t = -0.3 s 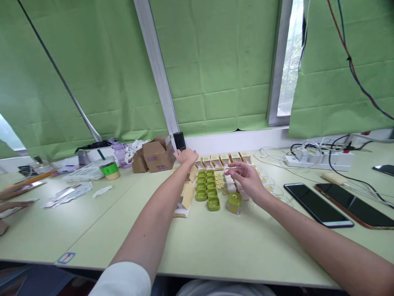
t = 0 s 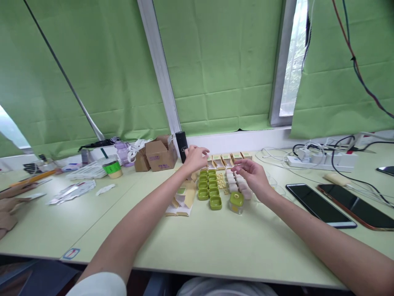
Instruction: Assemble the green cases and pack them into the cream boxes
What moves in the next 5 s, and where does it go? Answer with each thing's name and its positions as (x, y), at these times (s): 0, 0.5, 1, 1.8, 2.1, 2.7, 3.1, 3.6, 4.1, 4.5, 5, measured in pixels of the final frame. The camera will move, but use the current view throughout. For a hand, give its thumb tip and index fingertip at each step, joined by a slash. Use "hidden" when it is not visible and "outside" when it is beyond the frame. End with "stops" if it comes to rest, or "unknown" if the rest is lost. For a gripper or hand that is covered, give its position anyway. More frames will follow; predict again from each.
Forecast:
green case lid: (236, 198) (238, 199) (227, 181) (221, 180) (219, 178) (205, 170) (205, 171) (206, 171) (209, 172) (209, 173) (211, 174)
clear case base: (236, 207) (238, 209) (230, 189) (226, 188) (225, 186) (231, 176) (230, 175) (246, 185) (266, 208) (267, 208) (266, 216)
small cream ring handle: (236, 196) (231, 186) (225, 178) hidden hidden hidden hidden hidden hidden hidden hidden
left hand: (207, 157)/(210, 154) (237, 211)/(245, 200) (230, 191)/(230, 179) (218, 178)/(219, 177) (216, 173)/(215, 175) (205, 167)/(205, 170) (204, 168)/(204, 170) (206, 168)/(205, 170) (209, 169)/(208, 172) (209, 169)/(208, 172) (211, 177)/(211, 176)
right hand: (233, 167)/(234, 164) (237, 172)/(237, 170) (234, 177)/(232, 175) (223, 191)/(227, 179) (225, 190)/(228, 177) (238, 179)/(235, 170) (239, 177)/(237, 168) (246, 186)/(246, 181) (274, 211)/(272, 213) (278, 211)/(275, 212) (249, 190)/(240, 178)

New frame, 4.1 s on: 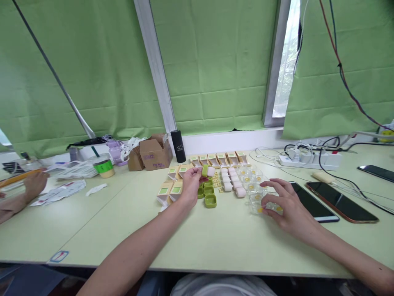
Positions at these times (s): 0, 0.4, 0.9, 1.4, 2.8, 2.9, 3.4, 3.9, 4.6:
green case lid: (204, 170) (205, 171) (207, 172) (210, 177) (218, 178) (217, 178) (215, 180) stops
white rounded insert: (211, 171) (211, 172) (213, 172) (215, 176) (224, 178) (224, 178) (221, 179) (220, 180) (220, 182)
left hand: (205, 167)/(203, 170) (205, 167)/(204, 170) (207, 175)/(207, 174) (211, 177)/(210, 176) (216, 178)/(215, 174) (218, 180)/(217, 174) (220, 180)/(219, 174) (219, 180)/(220, 174) (216, 182)/(221, 176)
right hand: (266, 207)/(265, 209) (270, 207)/(267, 208) (243, 187)/(235, 176) (219, 181)/(211, 173) (218, 187)/(225, 175) (219, 186)/(225, 175) (222, 183)/(220, 175) (222, 184)/(215, 174) (221, 185)/(214, 176)

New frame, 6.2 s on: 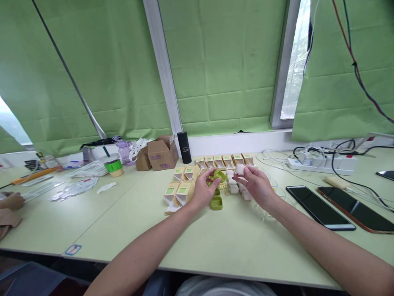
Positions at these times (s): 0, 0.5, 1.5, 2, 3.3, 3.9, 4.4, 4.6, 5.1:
green case lid: (220, 176) (216, 172) (216, 172) (216, 172) (223, 175) (229, 178) (231, 178) (231, 179) (233, 181)
white rounded insert: (240, 169) (240, 168) (235, 178) (235, 194) hidden hidden hidden hidden hidden
small cream ring handle: hidden hidden hidden hidden hidden hidden (235, 180) (230, 178) (226, 180)
left hand: (222, 178)/(218, 169) (219, 176)/(214, 165) (217, 175)/(212, 165) (216, 175)/(212, 165) (226, 182)/(219, 171) (231, 185)/(225, 179) (228, 182)/(222, 178) (226, 182)/(222, 179) (224, 184)/(224, 178)
right hand: (243, 167)/(240, 169) (243, 167)/(241, 167) (236, 184)/(234, 170) (243, 195)/(234, 193) (232, 189)/(228, 172) (230, 186)/(231, 174) stops

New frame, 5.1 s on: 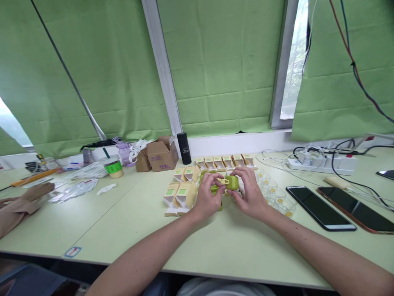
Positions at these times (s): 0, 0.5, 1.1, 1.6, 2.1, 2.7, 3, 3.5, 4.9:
left hand: (224, 185)/(224, 180) (225, 185)/(226, 182) (223, 186)/(223, 188) (227, 188)/(224, 175) (227, 189)/(227, 174) (227, 190)/(228, 177) stops
right hand: (229, 189)/(231, 177) (229, 190)/(229, 178) (228, 193)/(227, 181) (236, 190)/(225, 179) (233, 190)/(228, 173) (234, 185)/(228, 182) (235, 185)/(229, 184) (235, 185)/(230, 186) (234, 184)/(231, 188)

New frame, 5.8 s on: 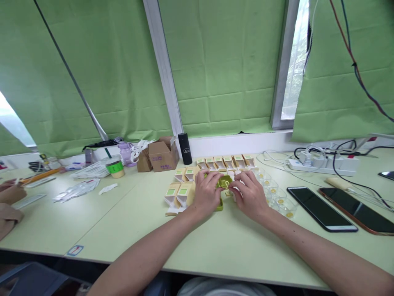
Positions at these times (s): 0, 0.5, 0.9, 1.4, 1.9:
green case lid: (225, 182) (214, 170) stops
small cream ring handle: (227, 184) hidden hidden hidden (226, 193)
left hand: (220, 186)/(225, 175) (214, 177)/(211, 165) (213, 177)/(210, 165) (214, 171)/(210, 170) (211, 169)/(212, 174)
right hand: (233, 185)/(230, 188) (232, 192)/(228, 196) (226, 194)/(225, 195) (235, 192)/(233, 195) (230, 210)/(229, 214)

